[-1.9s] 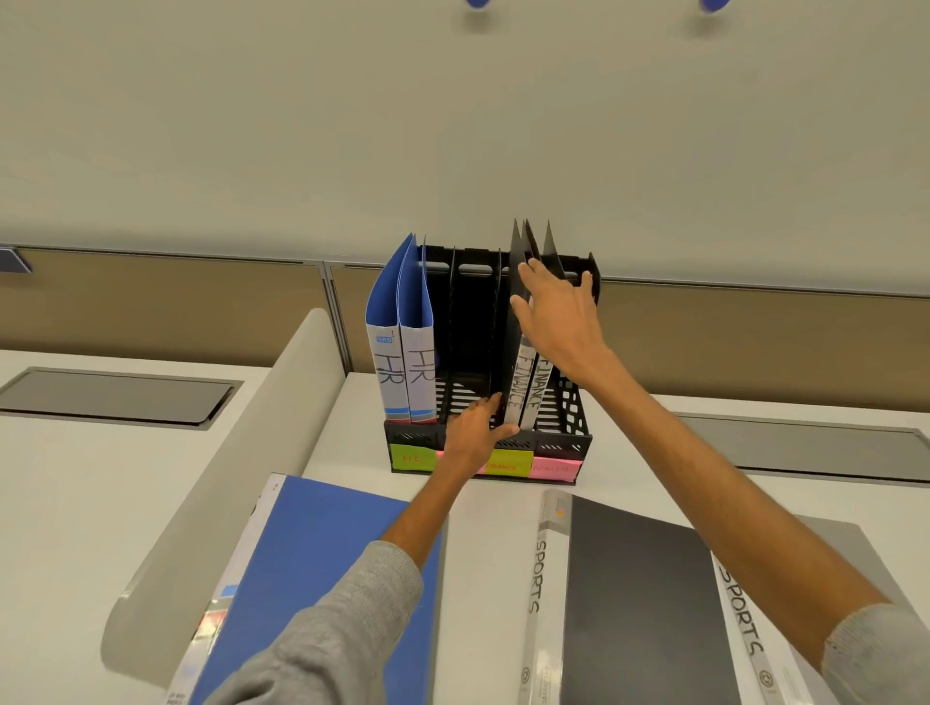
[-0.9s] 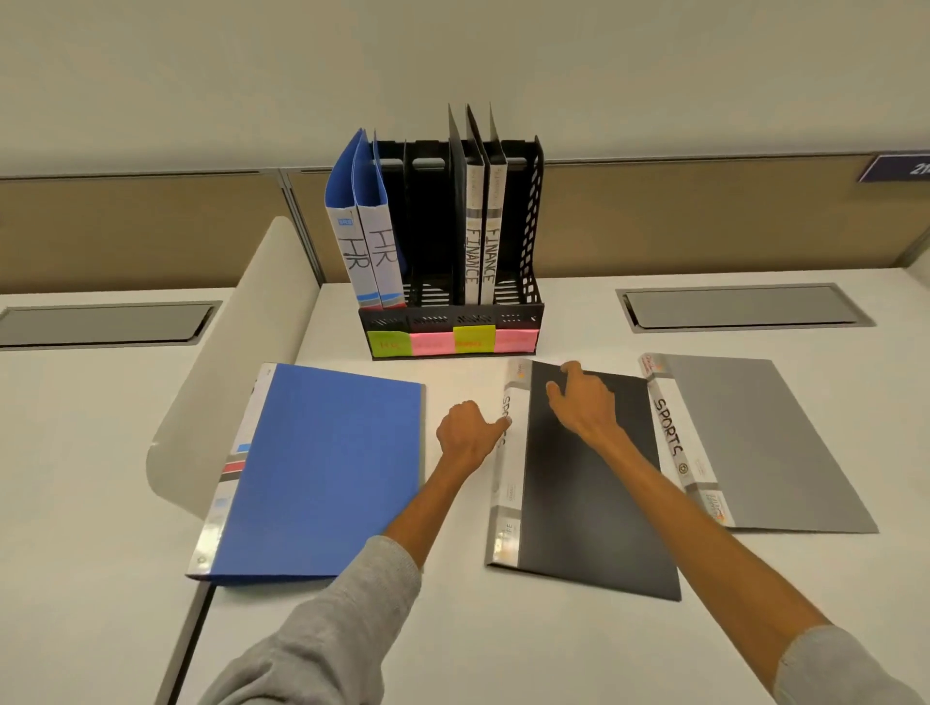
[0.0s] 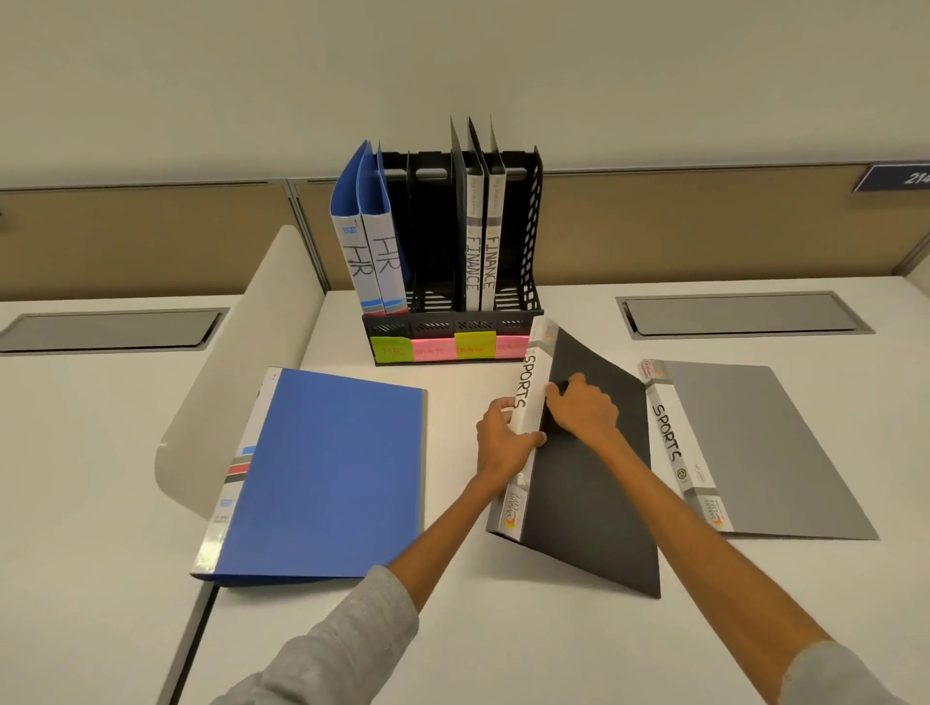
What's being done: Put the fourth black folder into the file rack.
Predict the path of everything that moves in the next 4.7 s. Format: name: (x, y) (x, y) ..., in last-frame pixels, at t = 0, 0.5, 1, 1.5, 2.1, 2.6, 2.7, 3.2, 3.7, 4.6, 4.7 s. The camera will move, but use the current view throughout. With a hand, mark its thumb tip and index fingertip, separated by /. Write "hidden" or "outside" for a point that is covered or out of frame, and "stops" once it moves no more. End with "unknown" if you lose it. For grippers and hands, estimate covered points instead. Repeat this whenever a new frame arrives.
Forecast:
black folder labeled SPORTS: (578, 458) (573, 335) (524, 314) (447, 348) (413, 338) (439, 256) (438, 234) (430, 177) (424, 182) (415, 228) (414, 227)
left hand: (549, 433)/(514, 403) (553, 347)/(535, 306) (524, 347)/(496, 299) (444, 370)/(412, 324) (422, 362)/(389, 317) (448, 278)/(425, 249) (446, 261)/(421, 228) (438, 224)/(415, 195) (427, 276)/(415, 267) (415, 307)/(413, 311) (426, 317)/(425, 327)
right hand: (551, 383)/(572, 387) (565, 184)/(615, 153) (517, 104)/(527, 134) (401, 141)/(411, 158) (378, 139)/(385, 153) (406, 54)/(390, 61) (413, 29)/(395, 35) outside (410, 55)/(400, 49) (412, 170)/(415, 140) (447, 173)/(443, 153)

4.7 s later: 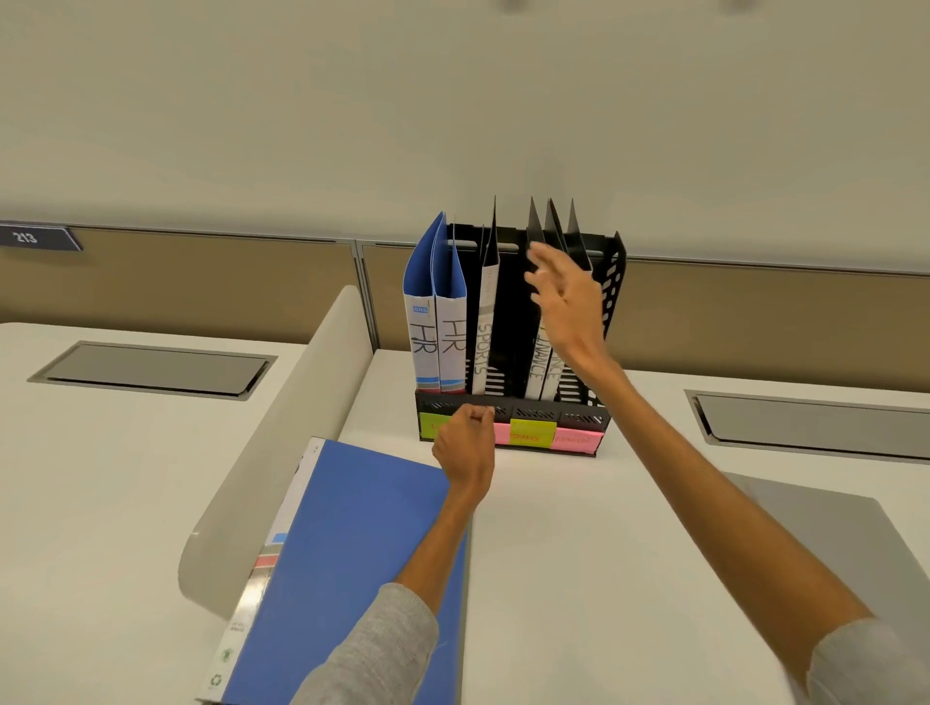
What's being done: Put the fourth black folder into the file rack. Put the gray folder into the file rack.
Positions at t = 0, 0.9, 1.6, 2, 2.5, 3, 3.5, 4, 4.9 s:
light gray folder labeled SPORTS: (843, 560) (843, 560) (869, 617) (843, 580) (747, 448) (607, 438) (462, 444) (501, 372) (511, 261)
left hand: (487, 407)/(484, 416) (788, 597)/(721, 586) (843, 650)/(781, 611) (821, 590)/(778, 546) (754, 505)/(716, 448) (600, 505)/(573, 446) (468, 506)/(432, 444) (524, 435)/(497, 369) (514, 347)/(494, 308)
right hand: (538, 269)/(534, 246) (846, 576)/(842, 552) (885, 657)/(869, 601) (874, 590)/(856, 556) (786, 390)/(799, 358) (585, 303)/(607, 238) (439, 290)/(454, 284) (484, 224)/(491, 216) (517, 195)/(518, 154)

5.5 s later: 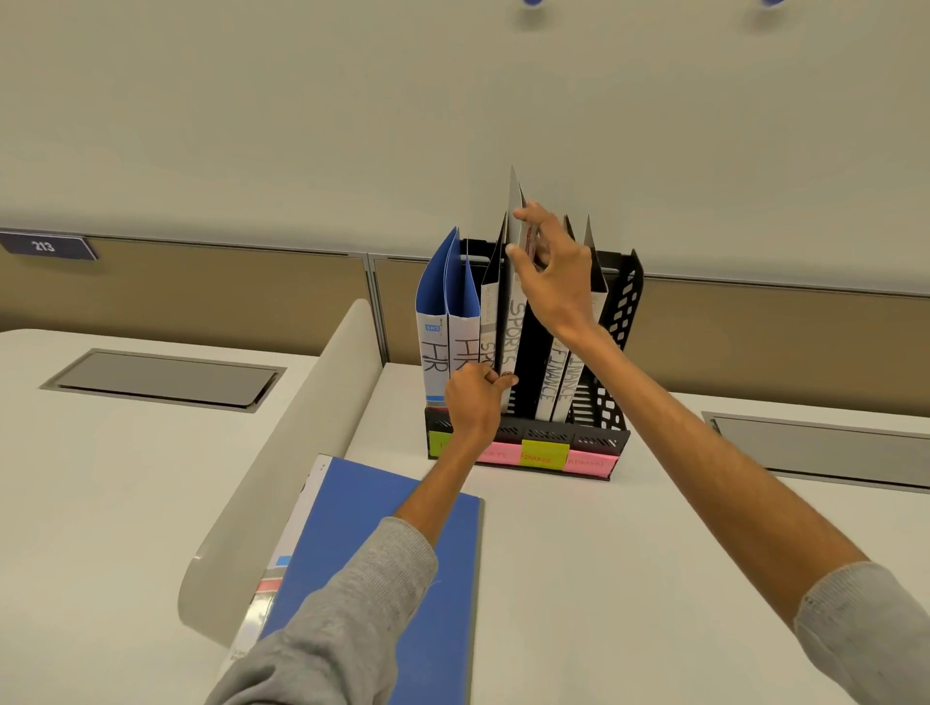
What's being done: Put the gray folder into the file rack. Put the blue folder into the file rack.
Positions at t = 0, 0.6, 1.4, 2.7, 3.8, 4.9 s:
light gray folder labeled SPORTS: (514, 298) (507, 352) (513, 341) stops
blue folder labeled ADMIN: (356, 581) (356, 581) (371, 597) (436, 561) (661, 461) (627, 350)
left hand: (517, 375)/(501, 396) (491, 417)/(480, 430) (297, 597)/(289, 562) (401, 616)/(378, 601) (725, 591)/(657, 554) (655, 434)/(612, 412)
right hand: (510, 249)/(517, 216) (501, 336)/(505, 291) (375, 573)/(383, 536) (423, 535)/(447, 516) (648, 339)/(686, 303) (636, 255)/(650, 230)

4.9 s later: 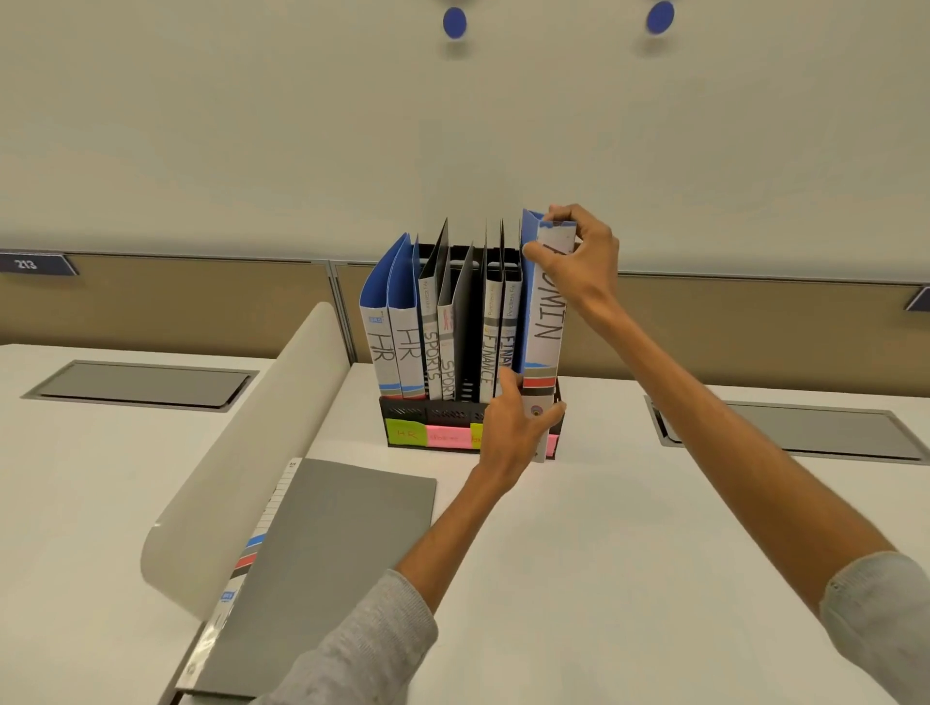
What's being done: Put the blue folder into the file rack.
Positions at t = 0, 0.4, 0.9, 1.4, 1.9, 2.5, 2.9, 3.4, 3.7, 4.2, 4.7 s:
blue folder labeled ADMIN: (543, 331) (548, 318) (553, 290) (587, 306) (544, 284) (541, 292) stops
left hand: (564, 401)/(528, 384) (569, 388)/(533, 371) (568, 381)/(540, 360) (592, 409)/(562, 384) (541, 366)/(526, 357) (530, 393)/(507, 412) (533, 391)/(506, 415) (538, 392)/(512, 389) (526, 394)/(512, 380) (540, 400)/(510, 416) (555, 401)/(511, 415)
right hand: (529, 245)/(542, 224) (540, 227)/(545, 204) (564, 212)/(568, 192) (597, 216)/(598, 197) (548, 220)/(551, 205) (544, 233)/(549, 224) (550, 232)/(554, 223) (562, 245)/(557, 232) (548, 244)/(544, 235) (566, 239)/(557, 229) (552, 247)/(543, 240)

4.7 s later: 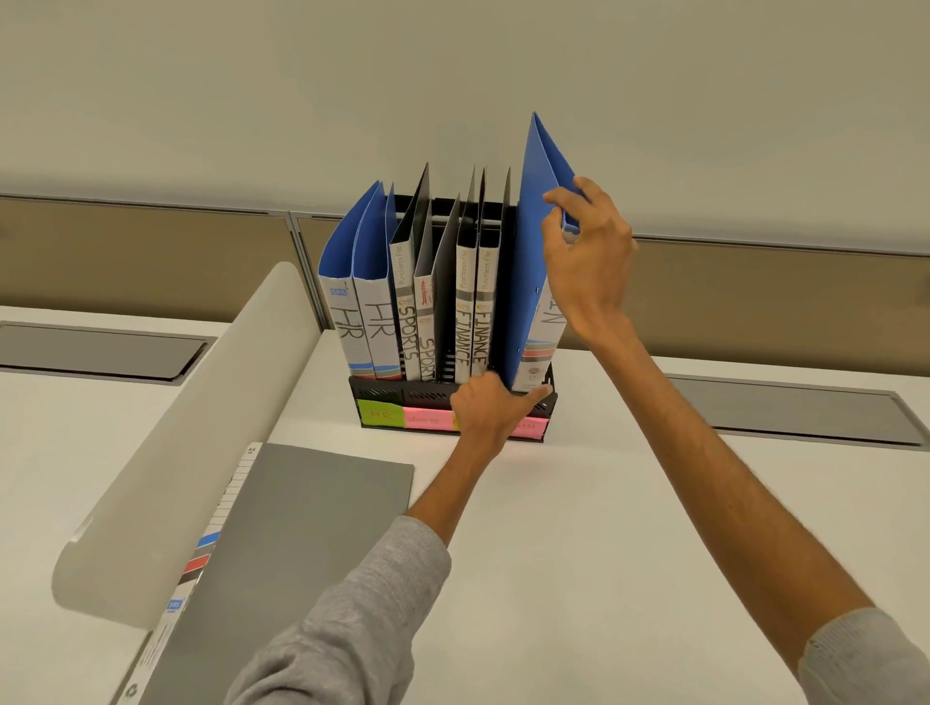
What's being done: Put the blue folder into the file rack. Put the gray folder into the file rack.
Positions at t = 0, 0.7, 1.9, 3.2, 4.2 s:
blue folder labeled ADMIN: (539, 265) (547, 275) (540, 305) (526, 301) (523, 306)
left hand: (549, 387)/(498, 400) (541, 386)/(510, 383) (544, 376)/(498, 368) (536, 376)/(504, 377) (379, 500)/(351, 475)
right hand: (556, 208)/(545, 198) (561, 240)/(546, 177) (531, 249)/(544, 212) (552, 251)/(526, 279) (468, 486)/(464, 483)

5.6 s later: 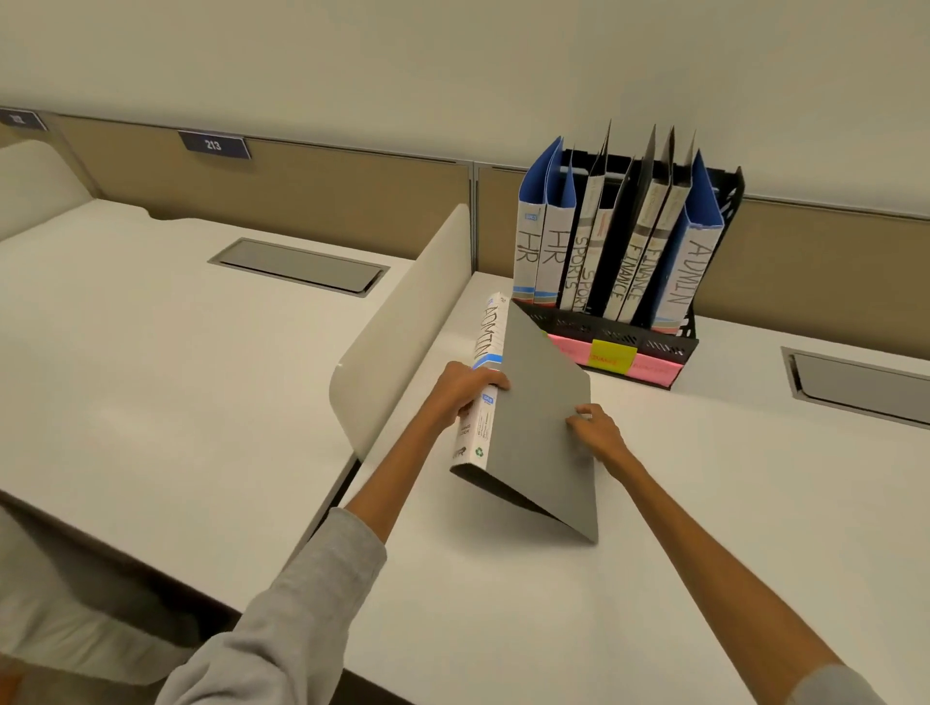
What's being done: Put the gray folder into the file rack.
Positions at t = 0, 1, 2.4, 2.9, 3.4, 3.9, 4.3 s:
gray folder labeled ADMIN: (526, 419) (781, 355) (750, 197) (756, 199) (765, 205) stops
left hand: (508, 386)/(490, 382) (819, 388)/(794, 336) (707, 323)/(650, 315) (716, 323)/(636, 305) (710, 323)/(634, 306) (695, 326)/(642, 303) (687, 324)/(643, 304)
right hand: (572, 419)/(578, 411) (791, 229)/(873, 183) (766, 152)/(827, 115) (777, 163)/(834, 130) (795, 168)/(851, 145) (821, 169)/(866, 163) (824, 172)/(867, 163)

